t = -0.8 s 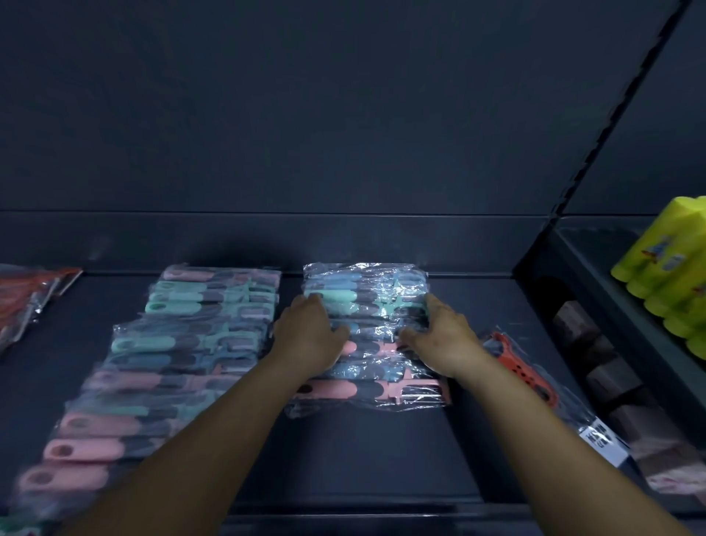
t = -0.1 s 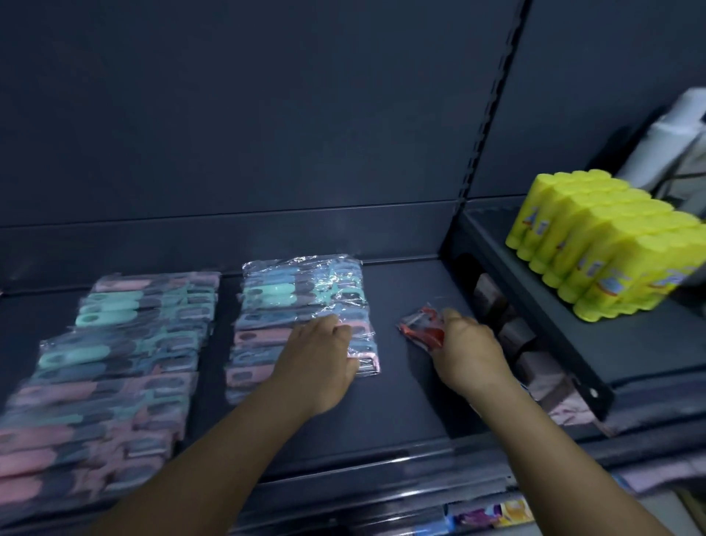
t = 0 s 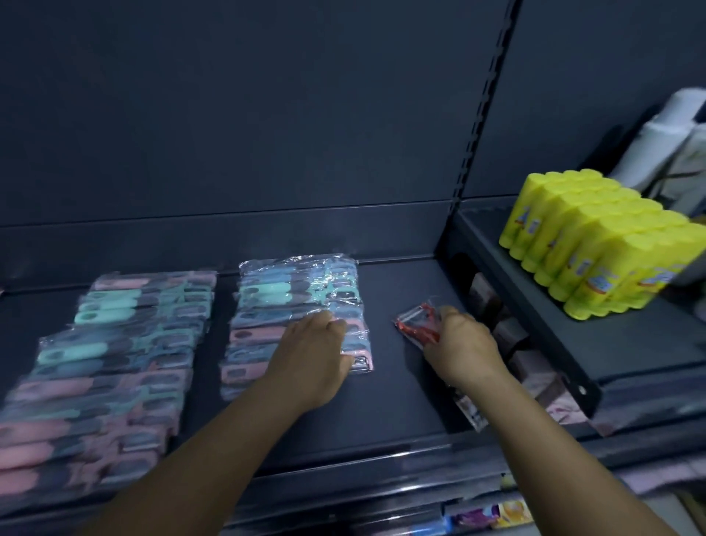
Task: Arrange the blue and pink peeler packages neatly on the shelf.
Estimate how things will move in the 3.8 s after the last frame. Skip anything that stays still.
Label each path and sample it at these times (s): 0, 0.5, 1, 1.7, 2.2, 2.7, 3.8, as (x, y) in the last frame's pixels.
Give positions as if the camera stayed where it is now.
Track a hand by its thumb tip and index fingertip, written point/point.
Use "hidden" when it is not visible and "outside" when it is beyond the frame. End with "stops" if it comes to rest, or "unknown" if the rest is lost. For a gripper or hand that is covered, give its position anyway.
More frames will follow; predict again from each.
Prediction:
red peeler in clear plastic package: (427, 336) (317, 317) outside outside outside outside outside
left hand: (355, 349)/(349, 321) (314, 340)/(312, 291) outside outside outside outside outside
right hand: (432, 343)/(440, 321) (283, 325)/(314, 278) (43, 370)/(44, 388) outside outside outside outside

